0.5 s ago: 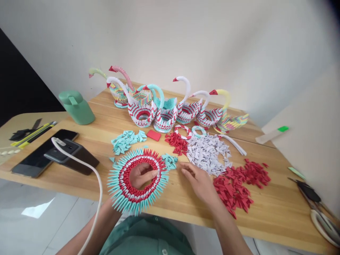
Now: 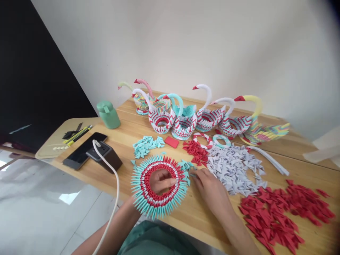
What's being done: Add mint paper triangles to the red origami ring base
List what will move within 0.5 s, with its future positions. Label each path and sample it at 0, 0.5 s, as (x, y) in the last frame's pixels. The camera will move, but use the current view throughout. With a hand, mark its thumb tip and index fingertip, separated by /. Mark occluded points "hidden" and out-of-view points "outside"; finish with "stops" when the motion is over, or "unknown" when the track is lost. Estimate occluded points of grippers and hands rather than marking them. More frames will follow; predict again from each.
mint paper triangle: (190, 171) (197, 180)
right hand: (196, 177)/(190, 175) (198, 178)/(198, 179)

